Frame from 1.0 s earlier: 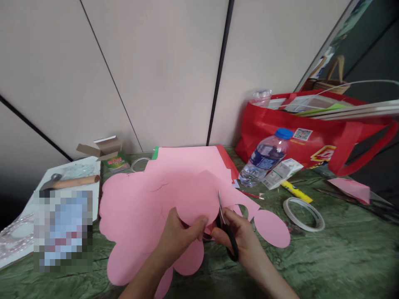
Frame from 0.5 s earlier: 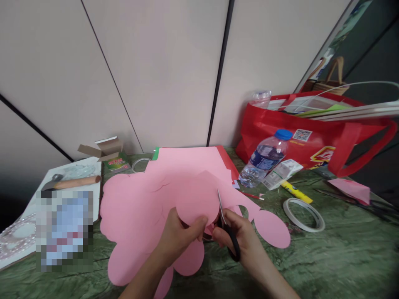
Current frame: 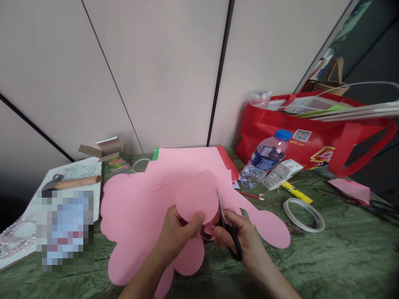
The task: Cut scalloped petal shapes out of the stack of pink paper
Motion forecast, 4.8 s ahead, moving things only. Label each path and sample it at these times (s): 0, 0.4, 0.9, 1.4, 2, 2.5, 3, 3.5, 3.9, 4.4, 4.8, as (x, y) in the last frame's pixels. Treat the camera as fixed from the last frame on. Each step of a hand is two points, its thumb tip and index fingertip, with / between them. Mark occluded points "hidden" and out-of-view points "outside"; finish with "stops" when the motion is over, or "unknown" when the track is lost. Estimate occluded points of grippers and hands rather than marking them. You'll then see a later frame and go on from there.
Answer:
right hand: (208, 229)/(215, 233) (210, 227)/(217, 234) (205, 232)/(213, 234) (208, 233)/(214, 235) (208, 234)/(208, 237) (207, 235)/(209, 236) (208, 234)/(212, 233) (207, 237)/(209, 235) (208, 238)/(208, 236) (207, 237)/(210, 237) (205, 235)/(210, 235)

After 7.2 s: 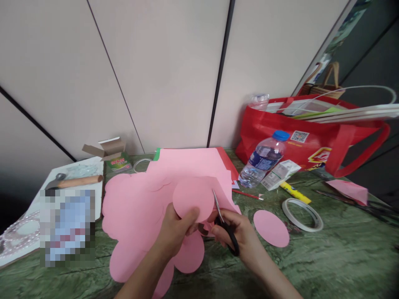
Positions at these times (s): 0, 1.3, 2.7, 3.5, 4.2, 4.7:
left hand: (201, 209)/(192, 220) (208, 209)/(203, 236) (203, 206)/(195, 233) (206, 211)/(203, 234) (203, 209)/(197, 236) (203, 206)/(196, 236)

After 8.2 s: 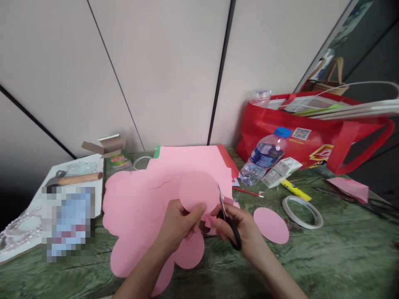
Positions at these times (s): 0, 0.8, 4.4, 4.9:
black-handled scissors: (227, 218) (227, 218) outside outside
pink paper circle cutout: (199, 194) (199, 191) (176, 223) hidden
right hand: (210, 219)/(214, 221) (210, 220)/(215, 223) outside outside

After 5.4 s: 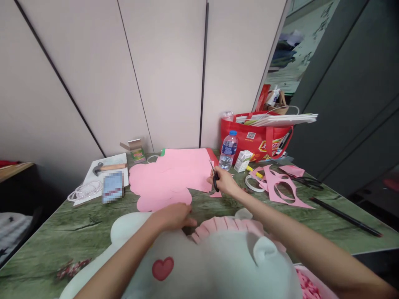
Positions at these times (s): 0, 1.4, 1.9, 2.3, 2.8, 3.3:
black-handled scissors: (215, 176) (208, 156) (211, 171) (206, 164) (206, 159) (224, 147)
pink paper circle cutout: hidden hidden (180, 175) (173, 174) (173, 164) (162, 165)
stack of pink paper sheets: (188, 171) (188, 171) (190, 175) (186, 169) (183, 156) (193, 149)
pale unicorn plush toy: (196, 264) (129, 218) stops
left hand: (197, 222)/(194, 217) (194, 170)/(194, 167) (191, 191)/(188, 176) (185, 187)/(178, 174) (179, 179)/(178, 160) (173, 182)/(169, 171)
right hand: (207, 178)/(207, 176) (208, 159)/(208, 156) (209, 172)/(209, 170) (203, 165)/(202, 163) (201, 156)/(202, 155) (213, 147)/(220, 146)

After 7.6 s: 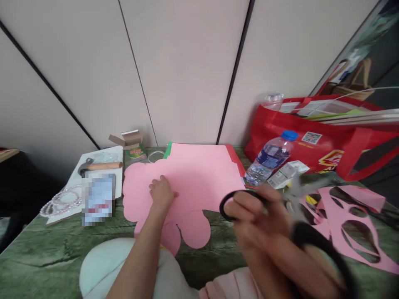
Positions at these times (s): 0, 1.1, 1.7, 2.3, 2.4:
black-handled scissors: hidden (232, 189) (225, 191) stops
left hand: (175, 193)/(163, 182) (174, 191)/(164, 182) (162, 176)/(158, 174) (159, 171)/(159, 172) (159, 171)/(159, 172)

